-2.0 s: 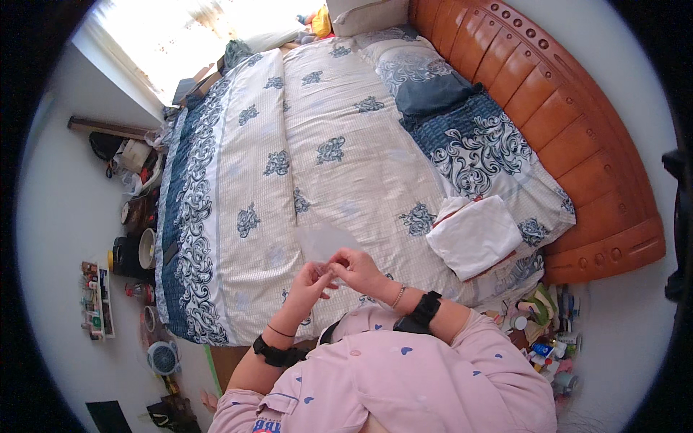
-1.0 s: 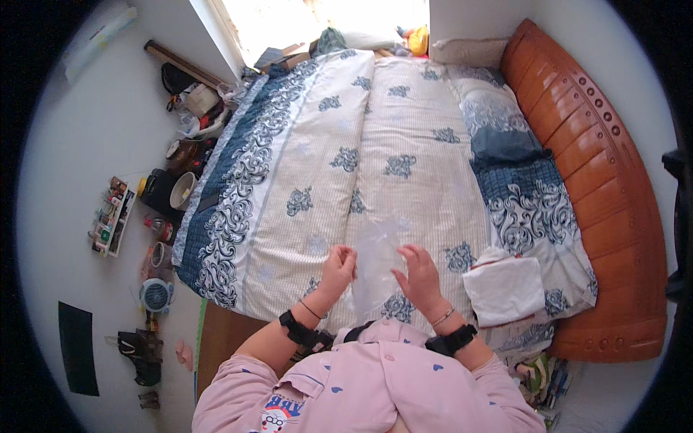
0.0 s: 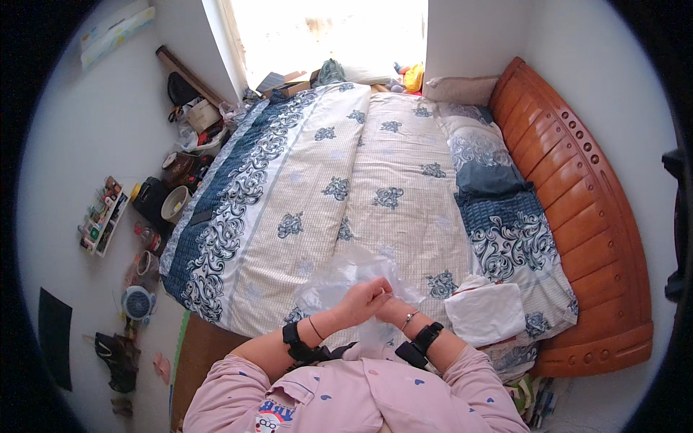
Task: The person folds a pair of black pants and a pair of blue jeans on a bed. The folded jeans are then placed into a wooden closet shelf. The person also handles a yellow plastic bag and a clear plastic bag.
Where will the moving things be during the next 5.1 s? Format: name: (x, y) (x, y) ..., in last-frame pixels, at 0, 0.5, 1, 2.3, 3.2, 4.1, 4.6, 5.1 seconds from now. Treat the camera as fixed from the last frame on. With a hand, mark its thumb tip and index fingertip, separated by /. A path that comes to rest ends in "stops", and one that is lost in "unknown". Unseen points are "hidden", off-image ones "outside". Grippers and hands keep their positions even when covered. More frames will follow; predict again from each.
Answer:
clear plastic zip bag: (357, 287) (359, 306) (388, 317) (381, 317) (382, 293) (377, 305) (392, 310) (389, 320)
left hand: (385, 295)/(387, 291) (368, 275)/(365, 271) (394, 294)/(395, 290) (388, 302)/(389, 302) (353, 292)/(361, 293) (346, 290)/(348, 284) (355, 323)/(362, 315) (379, 368)/(383, 365)
right hand: (368, 312)/(357, 305) (375, 303)/(364, 292) (385, 317)/(377, 306) (371, 306)/(374, 293) (378, 305)/(383, 302) (360, 305)/(362, 307) (377, 308)/(379, 306) (379, 317)/(382, 303)

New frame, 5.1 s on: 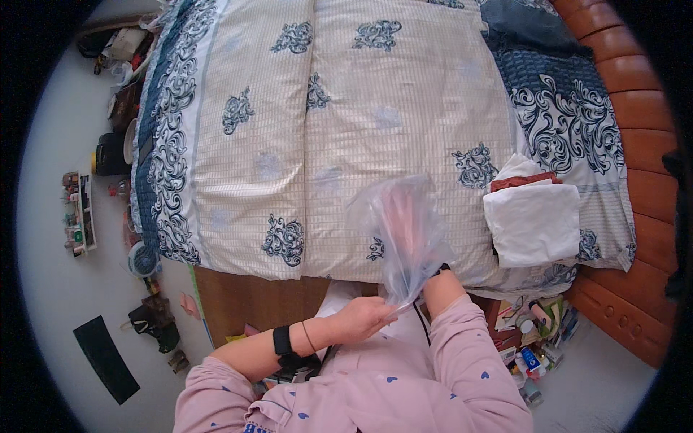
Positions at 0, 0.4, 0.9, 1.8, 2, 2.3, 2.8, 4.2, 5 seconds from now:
clear plastic zip bag: (403, 231) (398, 227) (404, 236) (401, 239) (403, 238) (392, 232) (303, 230) (97, 395) (109, 423)
left hand: (393, 321)/(397, 314) (371, 325)/(382, 311) (357, 214)/(347, 203) (351, 207)/(353, 213) (350, 208)/(352, 214) (330, 192)/(337, 195) (217, 207)/(230, 192) unknown
right hand: (388, 216)/(389, 194) (385, 199)/(395, 174) (385, 202)/(392, 178) (389, 266)/(381, 253) (402, 277)/(398, 266) (415, 280)/(417, 270) (412, 243)/(381, 228) outside unknown

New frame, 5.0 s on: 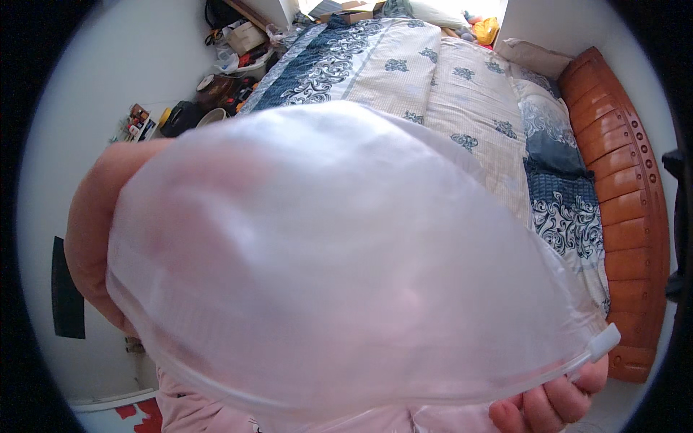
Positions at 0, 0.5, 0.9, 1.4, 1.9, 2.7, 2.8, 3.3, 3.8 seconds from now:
clear plastic zip bag: (341, 260) (349, 258) (370, 217) (349, 207) (383, 218) (474, 251) (477, 259) (486, 266) (499, 293)
left hand: (196, 193)/(182, 214) (118, 184)/(138, 125) (238, 119)/(258, 99) (297, 162)/(302, 148) (343, 184)/(368, 178) (422, 216)/(438, 221) (432, 216)/(438, 221) (506, 217)/(488, 230) (523, 250)/(509, 267)
right hand: (488, 420)/(487, 406) (481, 402)/(473, 395) (444, 319)/(449, 295) (397, 190)/(402, 181) (329, 213)/(338, 208) (405, 202)/(407, 202) (415, 215)/(419, 211) (504, 342)/(513, 334) (505, 386)/(507, 390)

